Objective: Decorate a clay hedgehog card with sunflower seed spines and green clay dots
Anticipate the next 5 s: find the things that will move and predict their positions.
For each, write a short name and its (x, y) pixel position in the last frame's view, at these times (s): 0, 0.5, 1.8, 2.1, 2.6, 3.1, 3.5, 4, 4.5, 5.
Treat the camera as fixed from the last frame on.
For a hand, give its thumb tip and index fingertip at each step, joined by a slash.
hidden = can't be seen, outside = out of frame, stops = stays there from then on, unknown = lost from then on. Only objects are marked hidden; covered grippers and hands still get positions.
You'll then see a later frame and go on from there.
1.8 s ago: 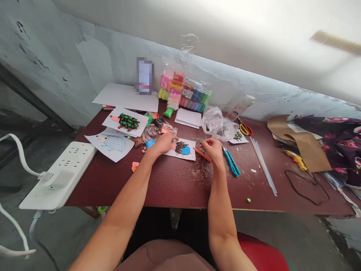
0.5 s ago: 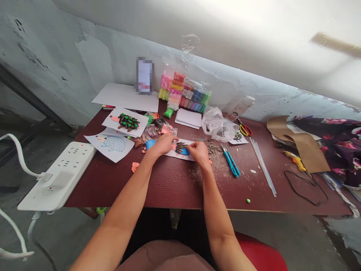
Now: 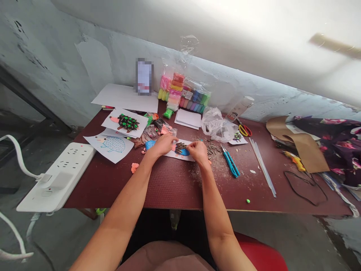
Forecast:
dark sunflower seed: hidden hidden hidden hidden (195, 143) (189, 146) (188, 146) (187, 146) hidden hidden
right hand: (188, 148)/(186, 150) (209, 143)/(208, 140) (208, 137)/(208, 138) (206, 138)/(207, 137) (197, 145)/(194, 144) (192, 147)/(189, 148) (190, 147)/(188, 148) (189, 147)/(188, 148) (195, 150)/(195, 151) (207, 146)/(205, 147)

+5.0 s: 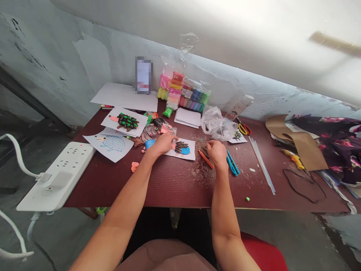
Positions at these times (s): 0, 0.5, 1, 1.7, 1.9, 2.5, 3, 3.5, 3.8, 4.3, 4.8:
dark sunflower seed: hidden hidden hidden hidden hidden hidden hidden hidden hidden (200, 149) (189, 153)
right hand: (207, 145)/(205, 146) (212, 138)/(211, 137) (191, 149)/(188, 148) (186, 148)/(185, 150) (186, 148)/(185, 151) (185, 148)/(184, 152) (206, 146)/(204, 146) (210, 145)/(210, 147) (208, 146)/(207, 147) (201, 150)/(198, 151) (191, 153)/(189, 155)

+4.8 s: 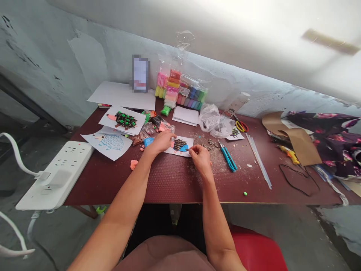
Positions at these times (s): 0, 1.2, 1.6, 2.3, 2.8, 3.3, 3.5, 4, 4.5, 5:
right hand: (190, 150)/(188, 152) (184, 148)/(183, 153) (189, 146)/(188, 150) (206, 144)/(204, 145) (191, 143)/(190, 144) (192, 144)/(189, 146) stops

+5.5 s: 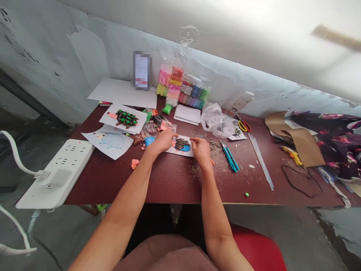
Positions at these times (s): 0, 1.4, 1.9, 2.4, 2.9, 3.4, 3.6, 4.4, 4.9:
dark sunflower seed: hidden hidden hidden hidden (198, 146) (189, 146) (190, 146) (190, 145) hidden
right hand: (193, 141)/(189, 139) (190, 142)/(185, 140) (193, 141)/(188, 139) (209, 146)/(206, 146) (202, 144)/(198, 144) (192, 148)/(190, 149) (194, 148)/(191, 149) (194, 147)/(191, 151) (210, 147)/(208, 145)

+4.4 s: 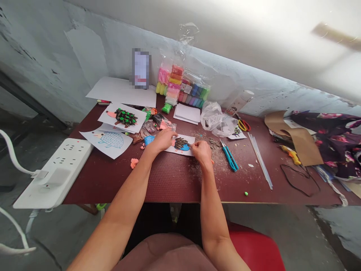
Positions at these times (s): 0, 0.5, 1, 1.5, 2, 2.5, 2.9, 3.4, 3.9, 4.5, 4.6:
right hand: (193, 146)/(190, 150) (209, 146)/(207, 145) (215, 143)/(212, 145) (192, 146)/(190, 147) (193, 146)/(190, 148) (191, 144)/(188, 147) (192, 145)/(189, 147) (191, 145)/(188, 147) (209, 147)/(208, 147) (203, 145)/(201, 145) (198, 146)/(196, 145)

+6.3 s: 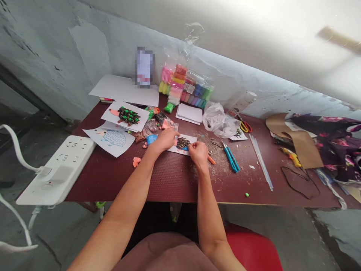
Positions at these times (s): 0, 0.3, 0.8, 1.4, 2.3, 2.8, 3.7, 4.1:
dark sunflower seed: hidden hidden hidden (209, 140) (192, 146) (188, 148) stops
right hand: (191, 146)/(188, 150) (189, 145)/(188, 148) (208, 147)/(206, 146) (208, 142)/(205, 143) (195, 147)/(190, 145) (191, 149)/(187, 149) stops

